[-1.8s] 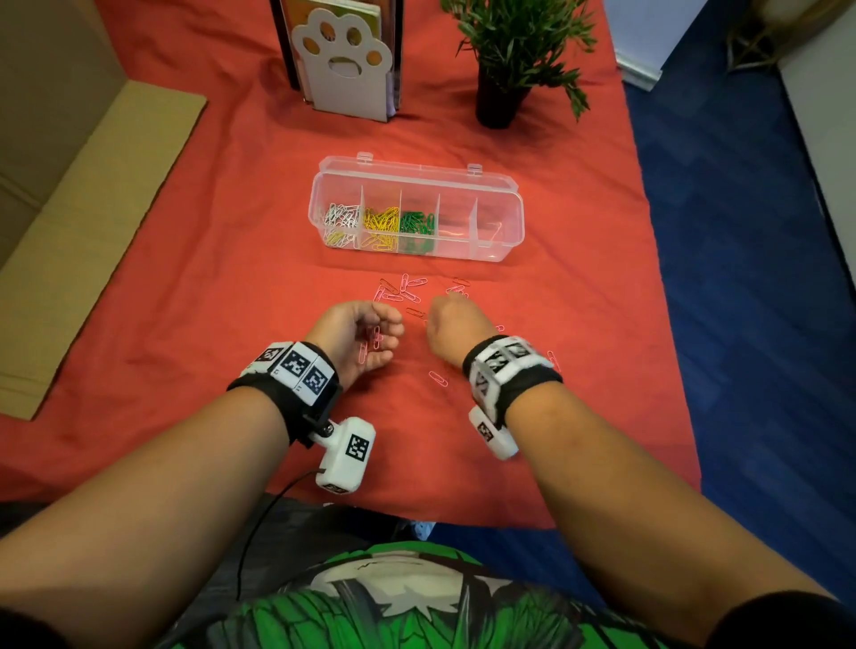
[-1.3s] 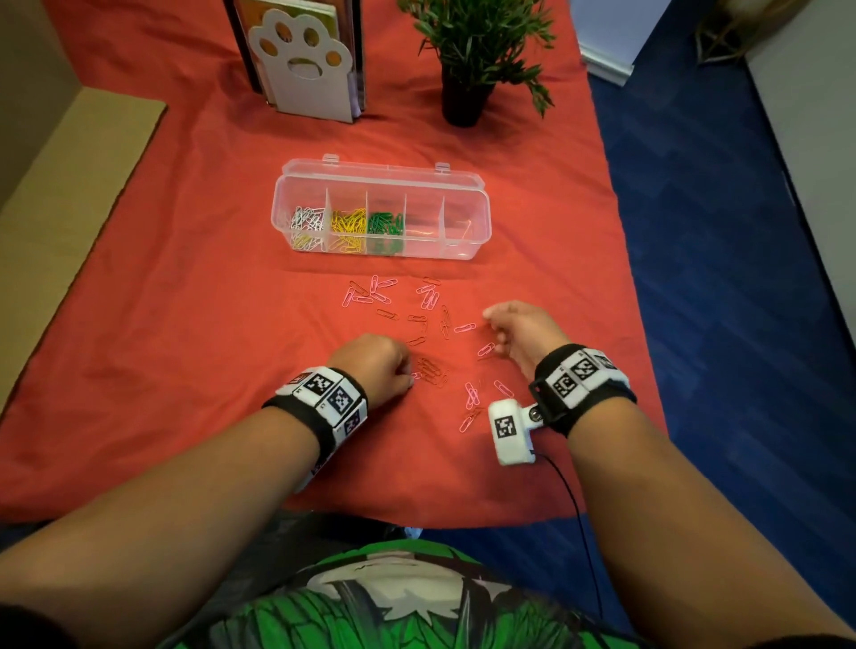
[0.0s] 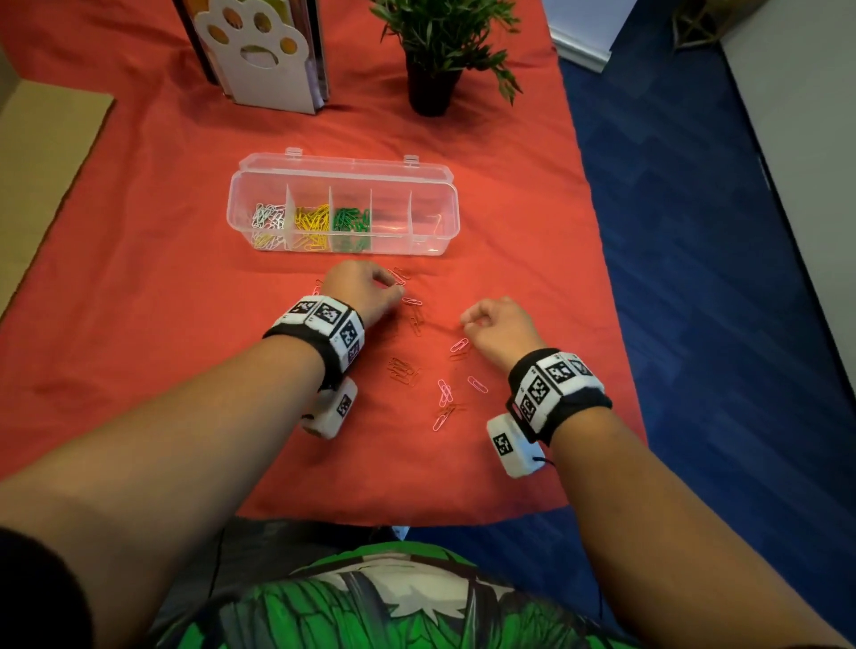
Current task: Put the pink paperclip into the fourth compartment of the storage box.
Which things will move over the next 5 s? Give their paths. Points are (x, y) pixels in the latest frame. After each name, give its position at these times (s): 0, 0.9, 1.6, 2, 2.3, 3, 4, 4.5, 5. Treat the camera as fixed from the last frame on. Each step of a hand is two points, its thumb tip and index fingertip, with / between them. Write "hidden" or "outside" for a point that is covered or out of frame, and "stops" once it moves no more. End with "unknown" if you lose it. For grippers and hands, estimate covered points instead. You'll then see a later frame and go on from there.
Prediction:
bunch of pink paperclips: hidden (365, 283) (391, 224) stops
bunch of pink paperclips: hidden hidden hidden hidden hidden hidden (404, 292) (381, 290) hidden
left hand: (405, 286)/(395, 288) (360, 273)/(373, 270) (384, 182)/(376, 177) (309, 240)/(318, 218) (343, 207)/(372, 185) (344, 194)/(365, 180) (304, 295)/(307, 288) (303, 290)/(301, 290) (279, 288)/(287, 276)
right hand: (470, 325)/(460, 326) (457, 300)/(447, 287) (470, 265)/(444, 255) (409, 208)/(386, 183) (433, 231)/(413, 226) (415, 292)/(411, 279) (417, 286)/(411, 289) (388, 283)/(372, 281) (362, 273)/(342, 277)

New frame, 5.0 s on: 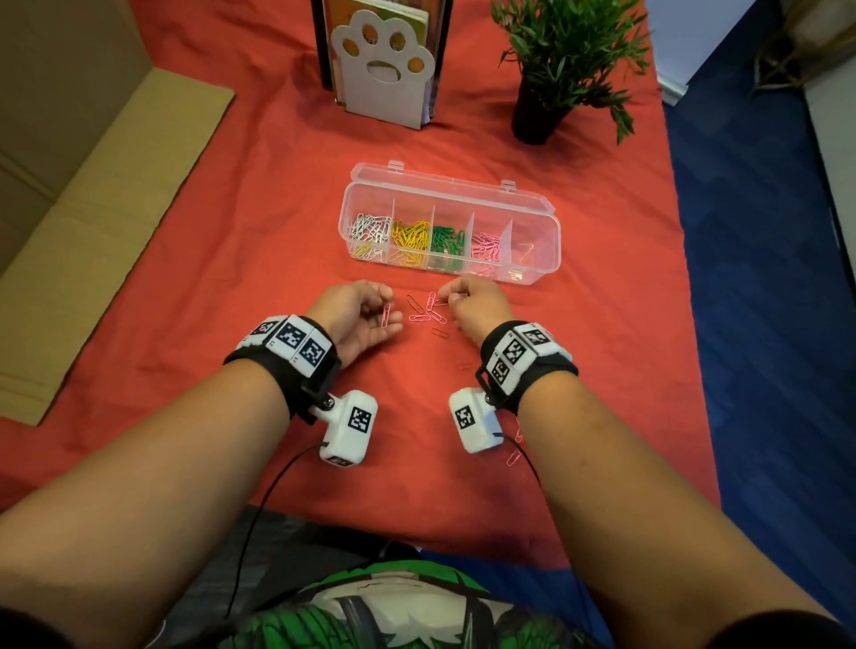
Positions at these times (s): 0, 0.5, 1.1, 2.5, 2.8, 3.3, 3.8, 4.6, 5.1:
bunch of pink paperclips: (387, 316) (395, 313) (406, 309) hidden hidden hidden (510, 419) (504, 405) (500, 395)
bunch of pink paperclips: hidden hidden hidden hidden (584, 398) (570, 408) (557, 419) (580, 409) (597, 401)
left hand: (379, 303)/(391, 293) (418, 322)/(410, 318) (409, 293)/(429, 286) (525, 430)/(543, 422) (526, 413)/(521, 411) (533, 437)/(517, 445) (510, 423)/(502, 430) (529, 437)/(525, 423) (499, 390)/(508, 395)
right hand: (455, 296)/(436, 298) (462, 314)/(459, 299) (467, 303)/(469, 290) (590, 396)/(591, 385) (591, 400)/(577, 388) (574, 417)/(571, 416) (576, 420)/(563, 414) (575, 418)/(571, 401) (592, 386)/(588, 376)

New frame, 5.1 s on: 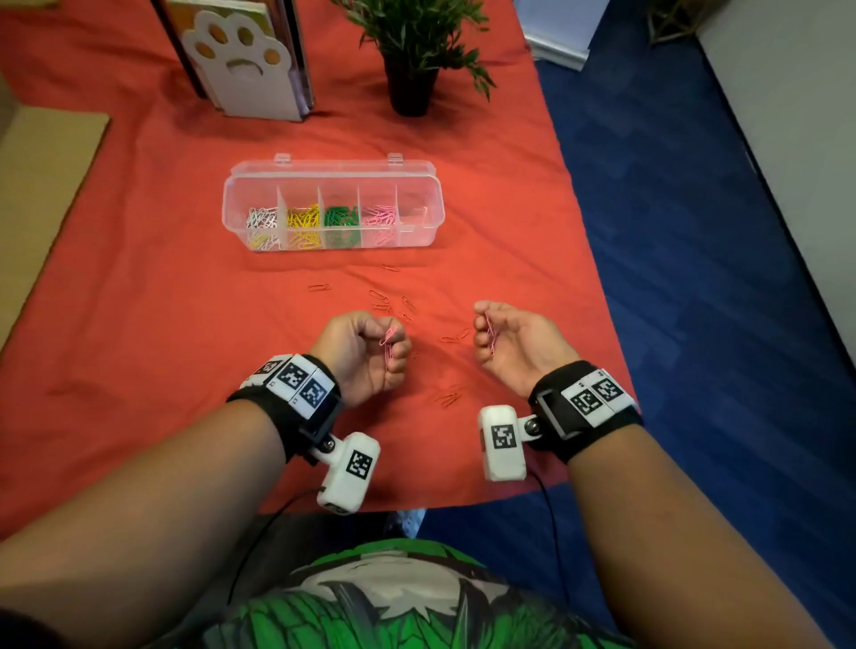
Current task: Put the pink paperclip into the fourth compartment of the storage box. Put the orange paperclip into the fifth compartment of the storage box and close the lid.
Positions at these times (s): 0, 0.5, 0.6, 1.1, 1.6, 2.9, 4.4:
bunch of pink paperclips: (388, 339) (361, 194) hidden hidden hidden hidden hidden
bunch of pink paperclips: (490, 331) (469, 287) (470, 281) hidden hidden hidden hidden
left hand: (386, 335)/(396, 338) (374, 179)/(366, 173) (372, 180)/(385, 178) (302, 295)/(313, 280) (369, 347)/(377, 336) (408, 350)/(405, 359) (404, 362)/(404, 361)
right hand: (484, 318)/(474, 308) (470, 296)/(456, 273) (473, 293)/(455, 272) (388, 195)/(371, 170) (450, 312)/(435, 314) (455, 375)/(451, 380) (452, 367)/(455, 352)

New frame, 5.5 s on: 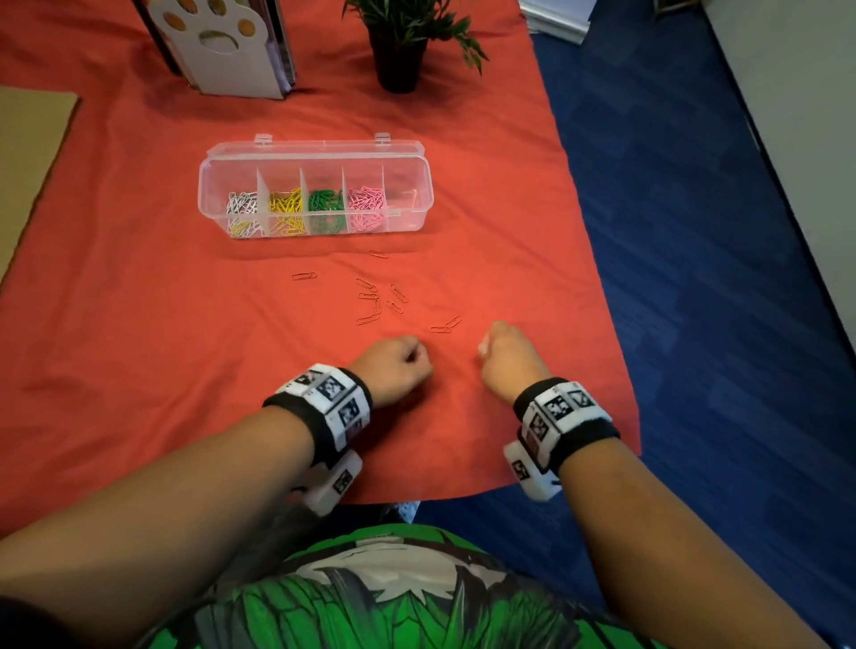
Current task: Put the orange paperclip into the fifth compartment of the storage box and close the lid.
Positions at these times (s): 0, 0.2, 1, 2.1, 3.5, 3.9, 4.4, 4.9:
bunch of orange paperclips: hidden (393, 341) hidden hidden (298, 266) hidden hidden hidden
bunch of orange paperclips: hidden hidden hidden hidden (401, 281) (410, 271) (421, 258) (433, 245)
left hand: (433, 365)/(425, 372) (388, 334)/(404, 330) (363, 307)/(366, 324) (365, 302)/(364, 304) (300, 269)/(304, 267) (366, 277)/(365, 274) (360, 290)/(360, 279) (351, 270)/(353, 273)
right hand: (487, 348)/(482, 348) (471, 316)/(458, 314) (436, 325)/(446, 311) (443, 317)/(446, 311) (401, 283)/(398, 277) (390, 251)/(383, 262) (392, 253)/(384, 232) (428, 229)/(429, 237)

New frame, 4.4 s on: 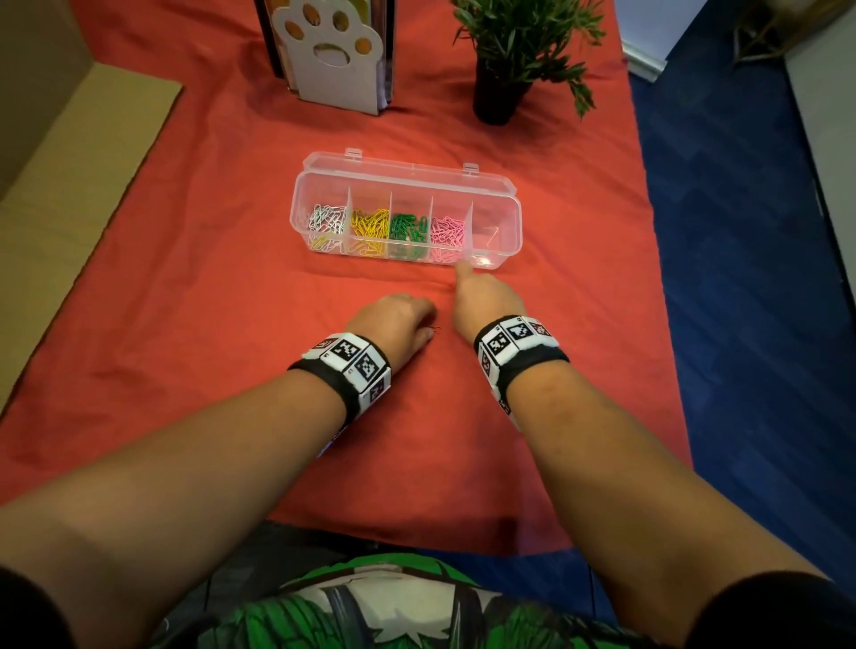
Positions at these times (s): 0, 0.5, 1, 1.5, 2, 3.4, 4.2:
clear plastic storage box: (407, 218) (407, 218) (407, 218) (414, 219) (389, 233) (406, 232) (420, 236)
bunch of pink paperclips: (448, 236) (448, 236) (448, 235) (447, 235) (429, 249) hidden (459, 252)
bunch of orange paperclips: hidden hidden (493, 224) (490, 234) (468, 250) hidden (478, 258)
bunch of orange paperclips: (510, 311) (527, 301) (563, 332) hidden hidden hidden hidden
left hand: (433, 327)/(433, 313) (432, 308)/(436, 314) (509, 195)/(507, 194) (335, 195)/(315, 151) (279, 210)/(276, 193) (284, 186)/(283, 168) (309, 196)/(313, 157)
right hand: (470, 292)/(463, 269) (524, 284)/(524, 292) (562, 306)/(558, 308) (529, 218)/(517, 210) (512, 213)/(503, 220) (397, 244)/(365, 236) (329, 262)/(323, 262)

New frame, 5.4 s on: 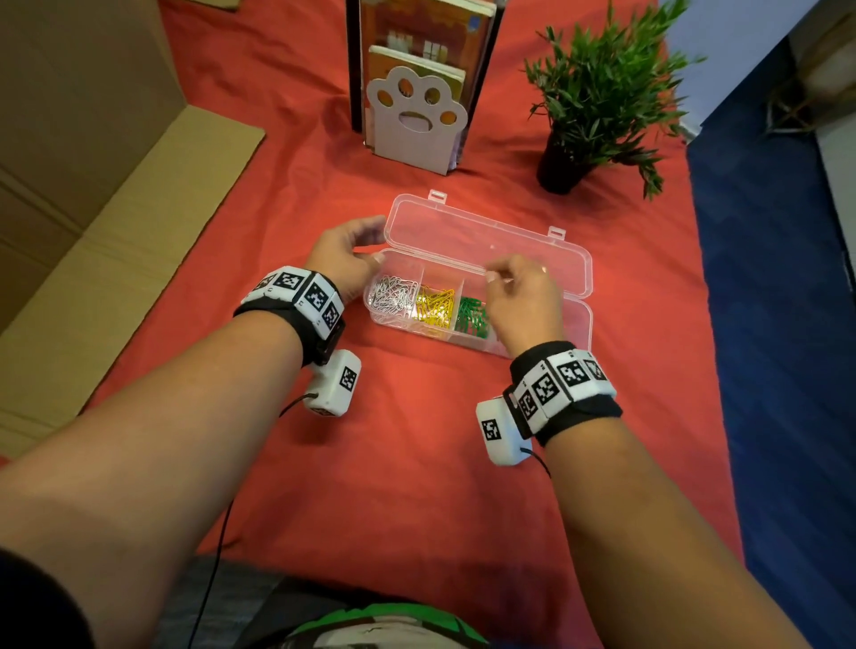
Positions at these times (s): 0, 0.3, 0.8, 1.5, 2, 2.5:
left hand: (387, 258)/(386, 221) (387, 256)/(380, 216) (367, 233)/(374, 217) (382, 285)/(377, 241) (400, 331)/(378, 249) (399, 325)/(380, 245)
right hand: (494, 275)/(485, 266) (580, 305)/(565, 299) (602, 292)/(595, 289) (556, 334)/(587, 284) (530, 358)/(562, 301) (531, 353)/(564, 298)

